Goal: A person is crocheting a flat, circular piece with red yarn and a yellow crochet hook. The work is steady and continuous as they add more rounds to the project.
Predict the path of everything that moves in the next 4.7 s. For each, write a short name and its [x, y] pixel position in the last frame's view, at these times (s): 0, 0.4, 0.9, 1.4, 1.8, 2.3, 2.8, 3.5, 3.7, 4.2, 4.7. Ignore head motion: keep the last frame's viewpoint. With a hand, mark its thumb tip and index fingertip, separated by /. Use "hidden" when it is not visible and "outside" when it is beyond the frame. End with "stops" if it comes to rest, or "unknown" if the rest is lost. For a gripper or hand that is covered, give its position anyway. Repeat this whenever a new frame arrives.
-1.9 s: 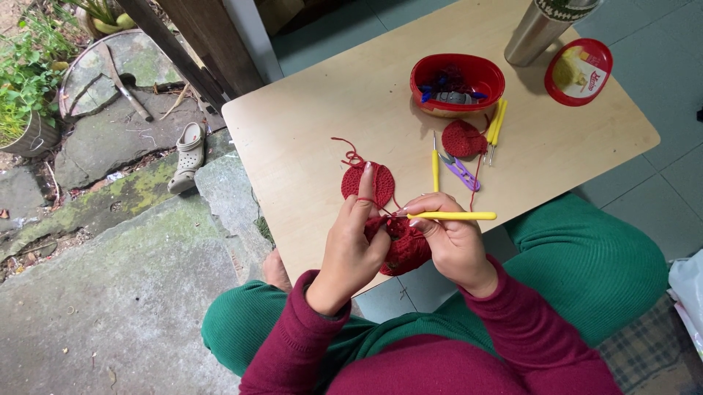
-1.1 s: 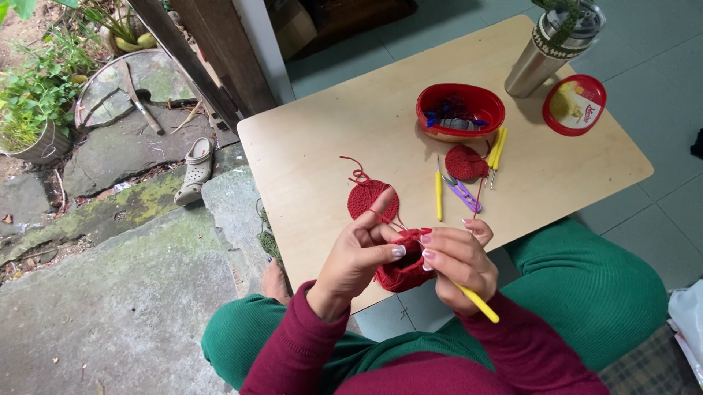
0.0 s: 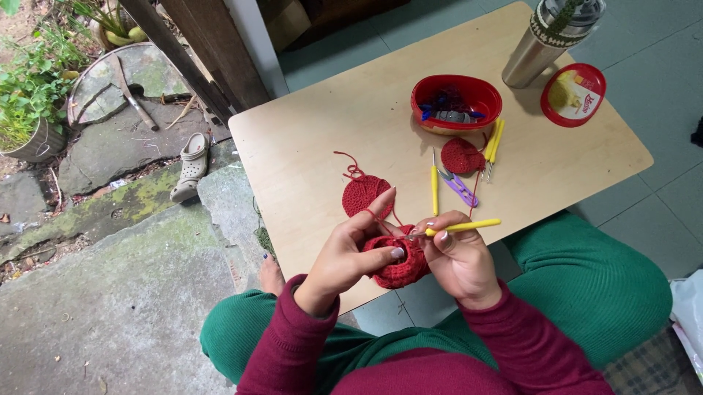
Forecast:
yellow crochet hook: [456, 228] [459, 254] [461, 231] [464, 231] [461, 227] [463, 245] [483, 268] [460, 234] [459, 234] [469, 234] [474, 237]
red crochet work in progress: [395, 259] [400, 256] [397, 254] [398, 256] [399, 256] [400, 257] [420, 258] [400, 257] [398, 259] [394, 263] [389, 271]
left hand: [401, 255]/[394, 191] [398, 249]/[396, 240] [399, 244]/[404, 223] [392, 247]/[379, 190] [398, 243]/[382, 188] [397, 239]/[351, 183] [421, 250]/[374, 191] [406, 246]/[346, 184] [401, 248]/[345, 184] [393, 249]/[352, 182] [387, 258]/[377, 189]
right hand: [441, 231]/[436, 229] [426, 245]/[415, 251] [432, 230]/[422, 236] [438, 234]/[428, 237] [441, 232]/[434, 233] [431, 239]/[423, 242] [450, 249]/[441, 259] [444, 240]/[441, 239] [444, 242]/[441, 240] [449, 240]/[444, 242] [445, 245]/[437, 249]

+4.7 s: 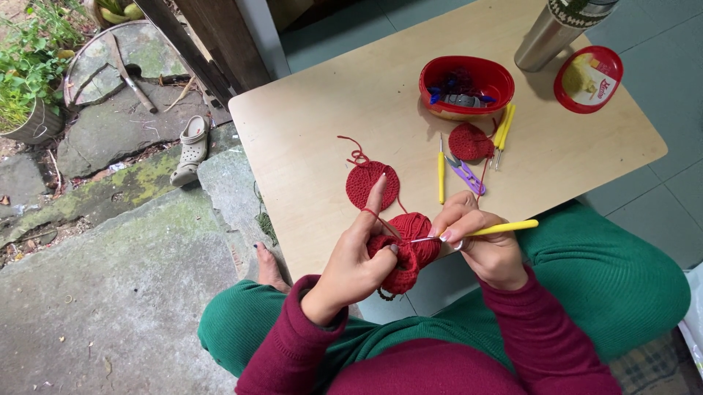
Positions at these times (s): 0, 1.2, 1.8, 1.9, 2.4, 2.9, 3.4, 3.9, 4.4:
yellow crochet hook: [483, 232] [468, 274] [476, 268] [475, 266] [471, 269] [468, 224] [503, 242] [493, 291] [514, 246]
red crochet work in progress: [393, 264] [410, 254] [413, 264] [412, 267] [415, 254] [418, 272] [412, 289] [426, 271] [412, 267]
left hand: [391, 250]/[382, 180] [417, 240]/[387, 178] [420, 249]/[376, 179] [419, 253]/[385, 179] [422, 244]/[382, 198] [412, 250]/[393, 188] [413, 265]/[409, 203] [423, 272]/[414, 197] [419, 268]/[418, 202]
right hand: [452, 239]/[443, 243] [431, 248]/[430, 254] [442, 256]/[443, 260] [443, 258]/[443, 263] [448, 246]/[442, 250] [461, 236]/[452, 233] [466, 258]/[463, 266] [446, 279]/[444, 276] [476, 262]/[461, 259]

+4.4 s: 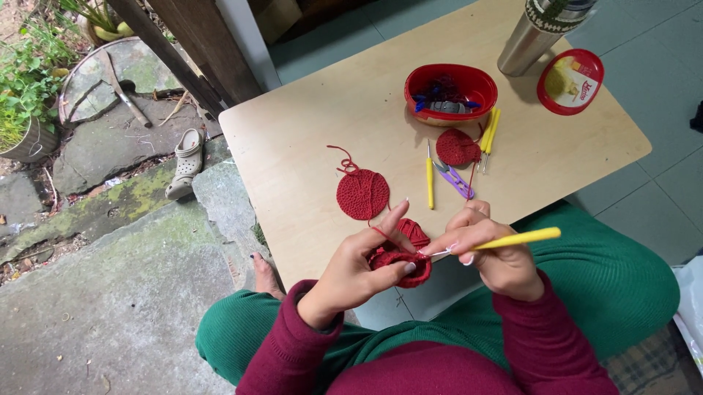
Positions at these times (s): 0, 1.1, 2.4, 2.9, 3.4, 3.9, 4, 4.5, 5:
yellow crochet hook: [500, 242] [475, 277] [470, 242] [468, 235] [476, 239] [476, 231] [478, 237] [476, 245] [484, 259]
red crochet work in progress: [403, 268] [411, 265] [401, 257] [395, 264] [391, 273] [392, 274] [389, 269] stops
left hand: [411, 269]/[407, 204] [419, 260]/[398, 201] [408, 249]/[380, 192] [401, 257]/[378, 199] [398, 263]/[383, 207] [402, 267]/[388, 211] [400, 261]/[382, 204] stops
right hand: [464, 259]/[450, 257] [440, 261]/[442, 267] [446, 243]/[444, 242] [448, 241]/[444, 240] [451, 246]/[444, 249] [455, 238]/[447, 241] [451, 244]/[443, 246] [445, 248]/[439, 252] [445, 248]/[440, 268]

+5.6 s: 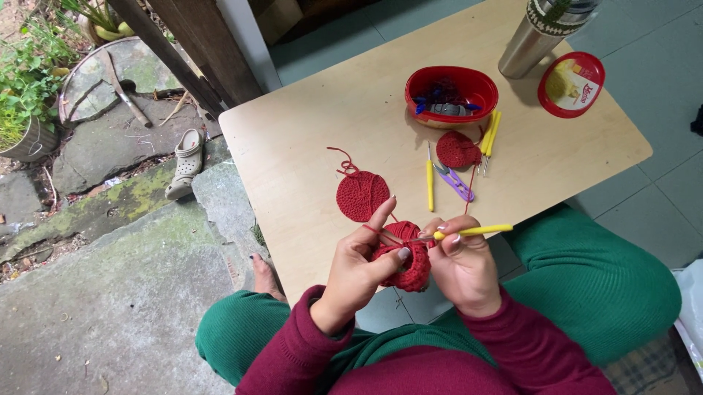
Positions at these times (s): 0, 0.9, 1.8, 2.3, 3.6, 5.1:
yellow crochet hook: [465, 233] [478, 243] [481, 283] [489, 277] [475, 250] [488, 232]
red crochet work in progress: [404, 267] [422, 262] [405, 265] [404, 272] [408, 261] [399, 268]
left hand: [403, 254]/[389, 204] [422, 258]/[414, 214] [406, 260]/[398, 207] [405, 271]/[415, 217] [416, 253]/[399, 204] [411, 258]/[402, 212]
right hand: [450, 237]/[445, 236] [457, 246]/[447, 242] [431, 266]/[430, 269] [444, 278]/[438, 269] [448, 252]/[442, 249] [465, 236]/[455, 239]

